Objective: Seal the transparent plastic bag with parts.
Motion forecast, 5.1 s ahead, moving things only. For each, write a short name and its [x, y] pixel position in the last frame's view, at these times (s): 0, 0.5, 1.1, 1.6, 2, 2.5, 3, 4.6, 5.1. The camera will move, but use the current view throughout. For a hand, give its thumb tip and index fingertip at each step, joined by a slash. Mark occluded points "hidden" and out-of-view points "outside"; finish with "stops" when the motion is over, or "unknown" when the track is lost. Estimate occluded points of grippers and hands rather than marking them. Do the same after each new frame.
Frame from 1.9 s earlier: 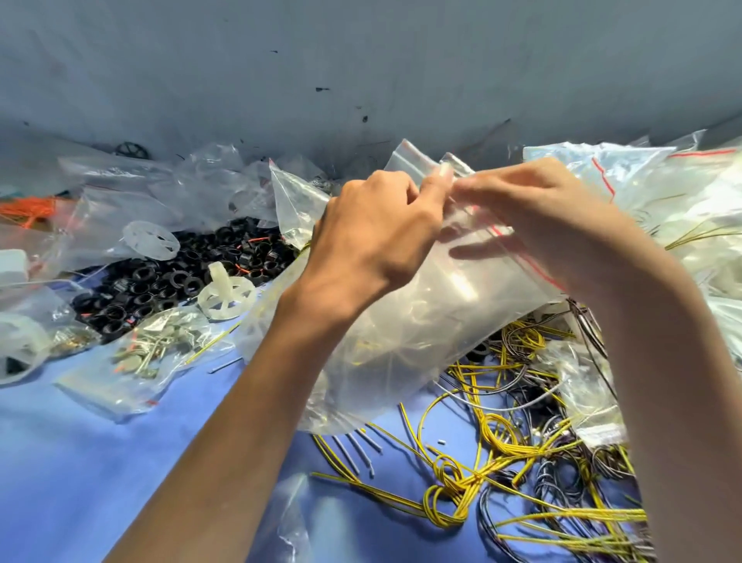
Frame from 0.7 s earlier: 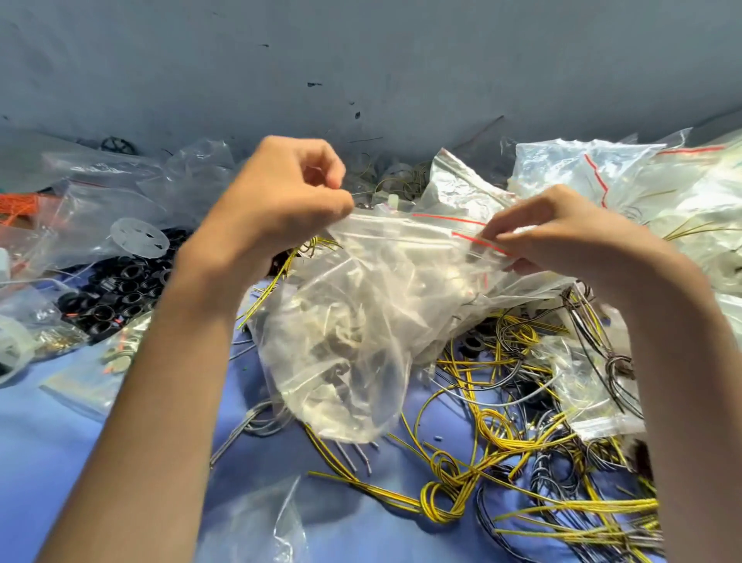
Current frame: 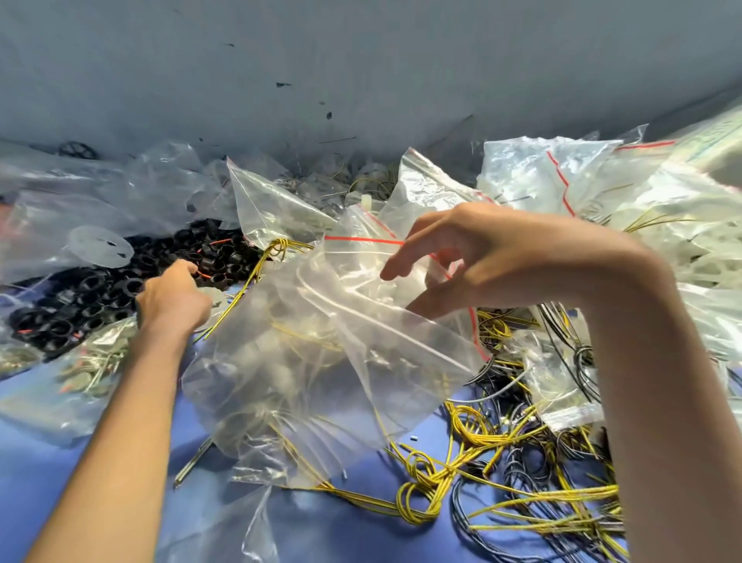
transparent zip bag with red stripe: [336, 360] [328, 365] [328, 371] [326, 367] [315, 359] [329, 346] [341, 328] [381, 336] [388, 337]
white plastic wheel with shaft: [212, 304] [347, 123] [395, 235] [352, 275] [350, 336] [377, 328] [340, 310] [357, 411] [356, 404]
left hand: [193, 301]/[192, 270] [343, 70]/[350, 78] [387, 182]/[401, 179] [380, 222]/[382, 223] [394, 290]/[365, 260] [337, 342]/[341, 321] [400, 208]/[396, 200] unknown
right hand: [393, 316]/[370, 281] [380, 368]/[352, 277] [400, 361]/[365, 319] [392, 336]/[343, 279] [398, 352]/[356, 259] [405, 282]/[382, 260] [412, 280]/[369, 253] [414, 272]/[387, 266] [410, 277]/[392, 280]

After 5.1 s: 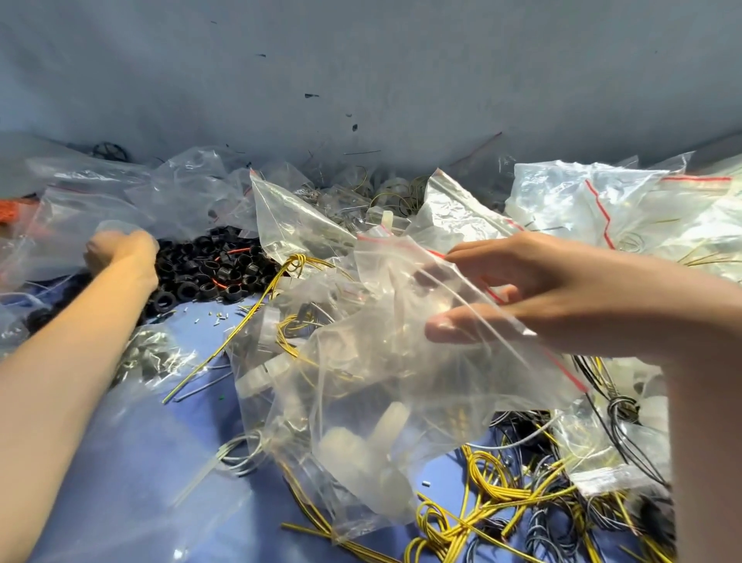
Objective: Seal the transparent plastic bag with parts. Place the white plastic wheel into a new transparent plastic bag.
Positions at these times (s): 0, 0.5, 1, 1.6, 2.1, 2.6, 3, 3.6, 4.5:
transparent zip bag with red stripe: [406, 377] [394, 378] [394, 391] [416, 392] [417, 389] [415, 371] [416, 361] [393, 311] [420, 338]
white plastic wheel with shaft: [369, 464] [367, 462] [372, 465] [379, 460] [371, 466] [369, 472] [363, 471] [347, 451] [385, 435]
white spoked plastic wheel: hidden [225, 53] [541, 163] [454, 227] [467, 234] [471, 323] [407, 340] [387, 424] [433, 410]
right hand: [433, 313]/[413, 314] [411, 367]/[398, 314] [457, 350]/[415, 281] [468, 237]/[427, 282] [479, 253]/[459, 286] [463, 413]/[462, 337] [458, 295]/[461, 340] [465, 230]/[438, 203] [459, 275]/[494, 309]

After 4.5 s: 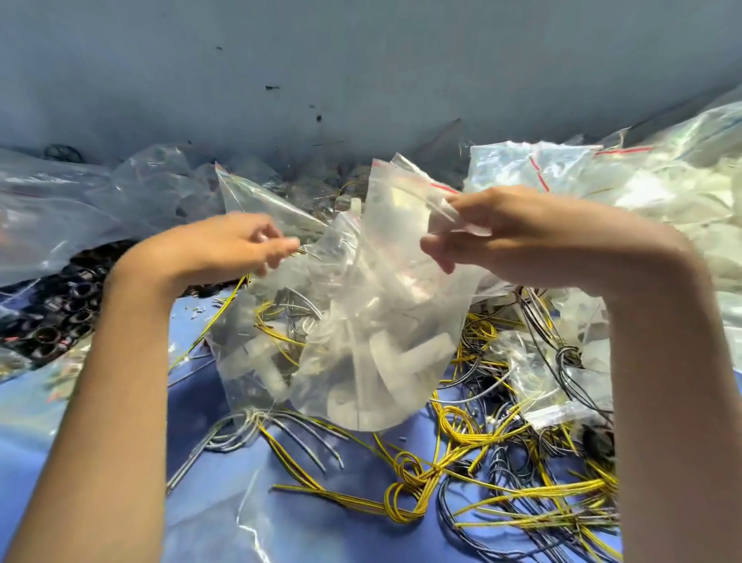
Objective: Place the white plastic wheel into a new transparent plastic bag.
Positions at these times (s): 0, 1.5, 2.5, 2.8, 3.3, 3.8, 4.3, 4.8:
transparent zip bag with red stripe: [388, 308] [391, 330] [412, 337] [449, 366] [438, 373] [392, 350] [375, 351] [377, 349]
white plastic wheel with shaft: [362, 398] [363, 409] [362, 417] [358, 419] [357, 420] [351, 422] stops
white spoked plastic wheel: [400, 366] [403, 377] [407, 386] [410, 397] [413, 403] [397, 397] [389, 394] [396, 401]
knotted yellow cable bundle: [238, 290] [307, 116] [359, 62] [450, 53] [409, 165] [442, 218] [371, 312] [354, 356]
left hand: [304, 249]/[291, 259] [333, 121]/[328, 122] [388, 78]/[374, 25] [448, 234]/[439, 235] [519, 288]/[442, 324] [436, 234]/[413, 301] [430, 217]/[366, 266] [249, 350]/[218, 345]
right hand: [414, 243]/[447, 271] [363, 174]/[390, 75] [407, 95]/[389, 36] [490, 47]/[469, 128] [444, 136]/[471, 200] [474, 170]/[494, 220] [410, 285]/[369, 311] [378, 336]/[332, 254]

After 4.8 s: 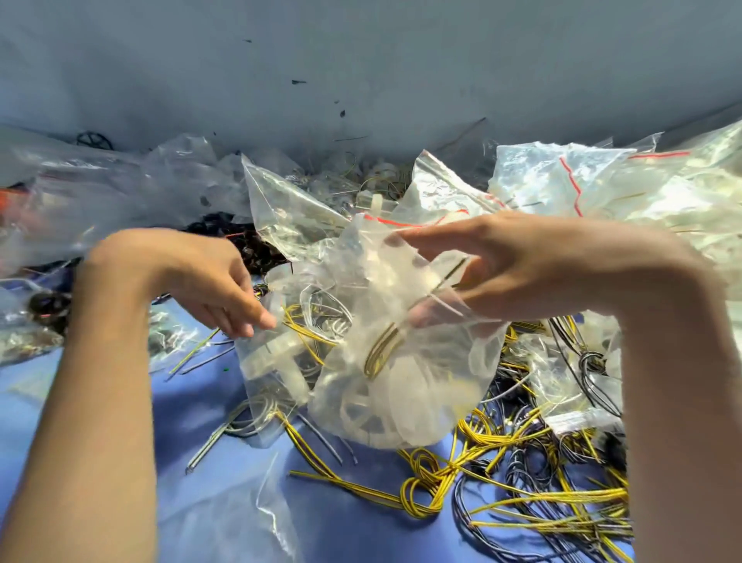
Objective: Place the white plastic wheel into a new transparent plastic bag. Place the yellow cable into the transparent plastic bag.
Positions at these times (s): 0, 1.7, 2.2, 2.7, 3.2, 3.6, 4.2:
transparent zip bag with red stripe: [403, 342] [423, 331] [430, 330] [441, 329] stops
white plastic wheel with shaft: [371, 410] [382, 410] [388, 412] [391, 410] [383, 414] stops
white spoked plastic wheel: [420, 395] [431, 392] [433, 391] [445, 390] [426, 397] [428, 402] [434, 402]
knotted yellow cable bundle: [385, 346] [395, 353] [405, 344] [418, 348] [412, 359] stops
knotted gray cable bundle: [250, 418] [244, 425] [310, 355] [487, 168] [490, 142] [475, 153] [496, 137]
left hand: [274, 337]/[242, 331] [225, 422]/[249, 386] unknown
right hand: [411, 327]/[362, 246] [419, 274]/[410, 238] [397, 184]/[417, 220] [425, 213]/[413, 221] [496, 116]/[465, 150] [492, 106]/[446, 121] [510, 86]/[478, 122]

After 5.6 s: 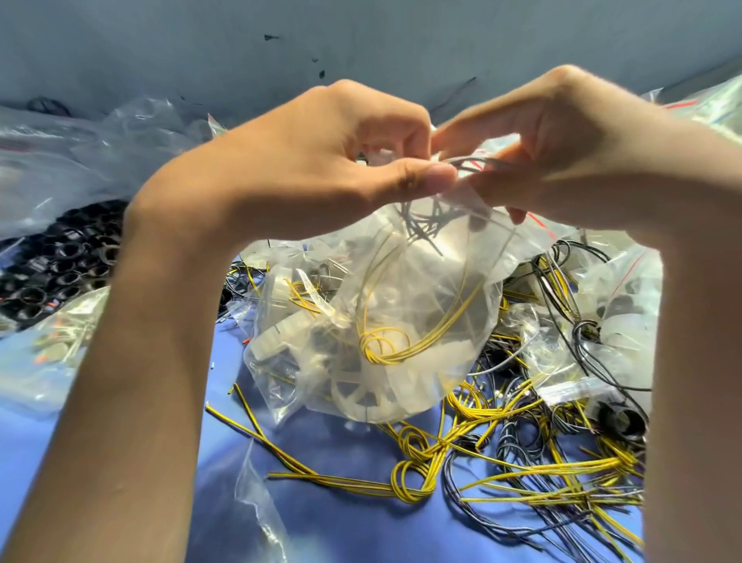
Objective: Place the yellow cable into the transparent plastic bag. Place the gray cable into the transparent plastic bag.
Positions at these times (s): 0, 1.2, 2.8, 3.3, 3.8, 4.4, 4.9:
transparent zip bag with red stripe: [412, 296] [400, 254] [385, 231] [380, 225] [378, 228] [373, 235] [382, 242]
white spoked plastic wheel: [415, 371] [419, 354] hidden hidden hidden hidden hidden
knotted yellow cable bundle: [385, 344] [357, 350] [443, 248] [424, 261] [426, 259] [425, 268] [369, 338]
knotted gray cable bundle: [435, 200] [393, 283] hidden [357, 287] [355, 292] [355, 296] [377, 293]
left hand: [462, 173]/[415, 194] [391, 32]/[358, 87] unknown
right hand: [434, 191]/[406, 179] [452, 183]/[479, 190] [445, 101]/[459, 105] [433, 103]/[455, 114] [443, 126]/[454, 137] [440, 118]/[448, 137] [449, 121]/[457, 149]

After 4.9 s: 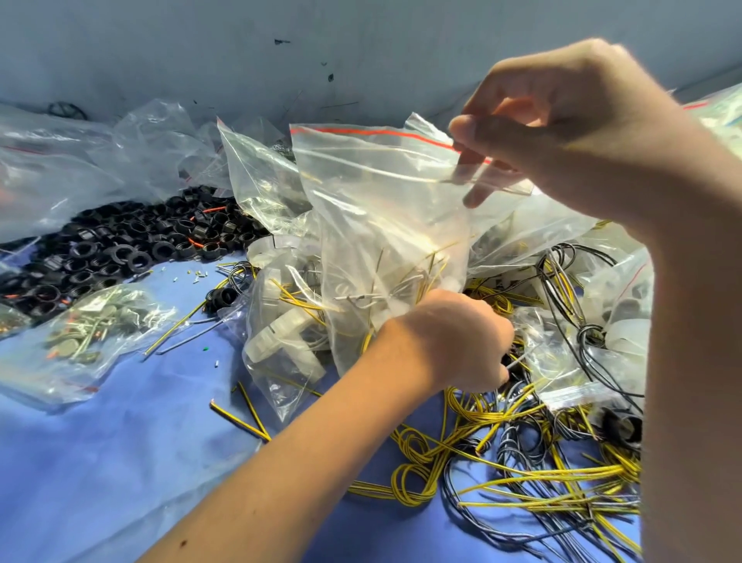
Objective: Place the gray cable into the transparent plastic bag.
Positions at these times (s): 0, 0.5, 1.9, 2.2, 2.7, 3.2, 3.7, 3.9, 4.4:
transparent zip bag with red stripe: [383, 244] [386, 245] [397, 257] [383, 250] [363, 246] [357, 254] [377, 264] stops
white spoked plastic wheel: hidden hidden hidden [405, 375] [416, 346] [420, 354] [418, 340] [417, 334] [415, 320]
knotted yellow cable bundle: [369, 339] [367, 338] [358, 366] [411, 270] [350, 364] [358, 380] [416, 277] [418, 274] [378, 354]
knotted gray cable bundle: [377, 295] [377, 296] [375, 308] hidden hidden hidden [375, 307] [358, 312] [365, 325]
small black plastic ring: hidden hidden hidden [463, 370] [459, 311] [459, 312] hidden hidden hidden
left hand: [511, 355]/[489, 335] [489, 340]/[496, 326] [516, 365]/[501, 353] [476, 353]/[483, 357] [457, 298]/[467, 302] [446, 291]/[470, 295] [492, 314]/[487, 304] [497, 331]/[495, 312] [574, 377]/[545, 319]
right hand: [450, 125]/[458, 152] [437, 141]/[451, 169] [433, 150]/[446, 179] [432, 160]/[445, 185] [425, 173]/[437, 193] [413, 242]/[413, 212] [444, 201]/[439, 195] [451, 201]/[447, 195] [464, 202]/[459, 193]

